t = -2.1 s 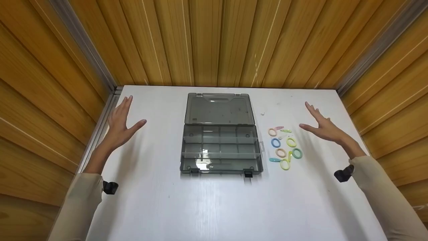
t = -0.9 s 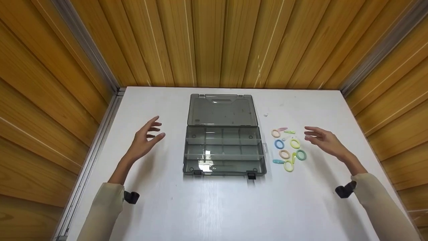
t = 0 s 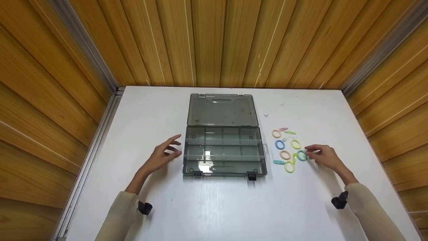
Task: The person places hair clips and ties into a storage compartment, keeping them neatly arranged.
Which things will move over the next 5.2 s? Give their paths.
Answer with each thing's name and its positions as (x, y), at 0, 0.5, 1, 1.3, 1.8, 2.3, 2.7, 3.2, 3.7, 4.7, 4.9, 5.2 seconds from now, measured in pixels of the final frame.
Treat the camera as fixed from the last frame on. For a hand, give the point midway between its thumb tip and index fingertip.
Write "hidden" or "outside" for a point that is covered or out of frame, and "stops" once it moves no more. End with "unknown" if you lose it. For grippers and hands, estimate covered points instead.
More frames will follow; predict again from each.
green hair tie: (302, 155) (301, 156) (302, 157) (301, 156) (290, 148) (272, 147) (261, 144) (249, 142) (236, 142) (214, 145) (211, 147) (206, 149)
left hand: (185, 145) (190, 152) (190, 155) stops
right hand: (309, 153) (306, 155) (307, 155) (308, 153) (295, 146) (277, 144) (268, 141) (255, 141) (242, 142) (220, 146) (217, 148) (213, 150)

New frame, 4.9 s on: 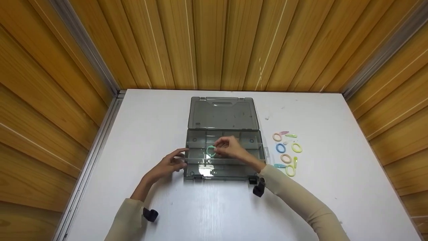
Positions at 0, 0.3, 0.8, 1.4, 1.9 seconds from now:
green hair tie: (211, 151) (207, 153) (198, 155) (194, 155) (193, 156)
right hand: (218, 151) (214, 154) (204, 155) (200, 156) (201, 154)

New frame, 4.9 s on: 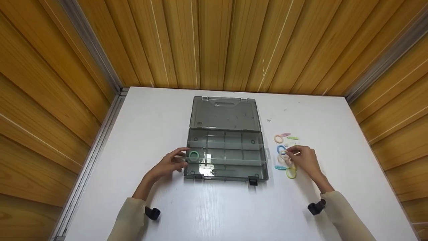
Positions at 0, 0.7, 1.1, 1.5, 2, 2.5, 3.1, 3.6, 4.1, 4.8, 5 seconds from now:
peach hair tie: (284, 157) (260, 145) (244, 144) (229, 146) (215, 151) (206, 154) stops
right hand: (291, 154) (266, 144) (250, 144) (235, 146) (219, 151) (212, 155) (211, 156) (212, 155) (232, 144) (290, 135) (299, 138)

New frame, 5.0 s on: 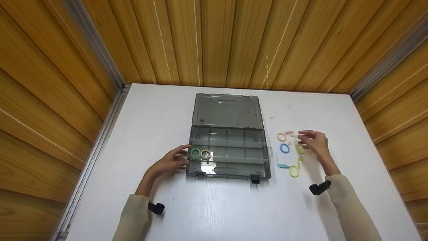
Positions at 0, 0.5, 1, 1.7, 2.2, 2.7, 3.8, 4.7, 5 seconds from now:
yellow hair tie: (300, 149) (300, 149) (298, 149) (298, 146) (284, 141) (262, 142) (233, 150) (218, 154) (217, 154)
right hand: (303, 136) (309, 145) (305, 150) (304, 145) (288, 139) (268, 141) (240, 151) (224, 155) (224, 155)

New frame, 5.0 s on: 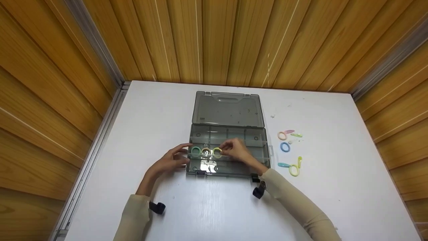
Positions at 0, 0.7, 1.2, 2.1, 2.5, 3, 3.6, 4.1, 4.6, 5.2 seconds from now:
blue hair tie: (285, 147) (285, 147) (285, 147) (285, 147) (285, 149) (282, 144) (268, 139) (252, 143) (241, 148) (231, 152)
right hand: (224, 154) (239, 144) (274, 135) (293, 146) (291, 147) (288, 143) (274, 138) (258, 143) (247, 148) (238, 153)

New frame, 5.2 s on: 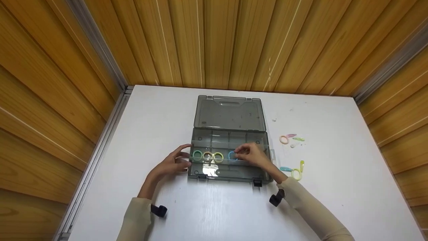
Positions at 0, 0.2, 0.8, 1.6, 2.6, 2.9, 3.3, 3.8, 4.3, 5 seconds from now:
peach hair tie: (284, 139) (284, 139) (284, 139) (284, 139) (284, 139) (284, 140) (284, 140) (283, 144) (281, 142) (268, 139)
right hand: (240, 157) (239, 158) (237, 158) (243, 152) (289, 136) (292, 138) (290, 139) (288, 143) (289, 139) (274, 139)

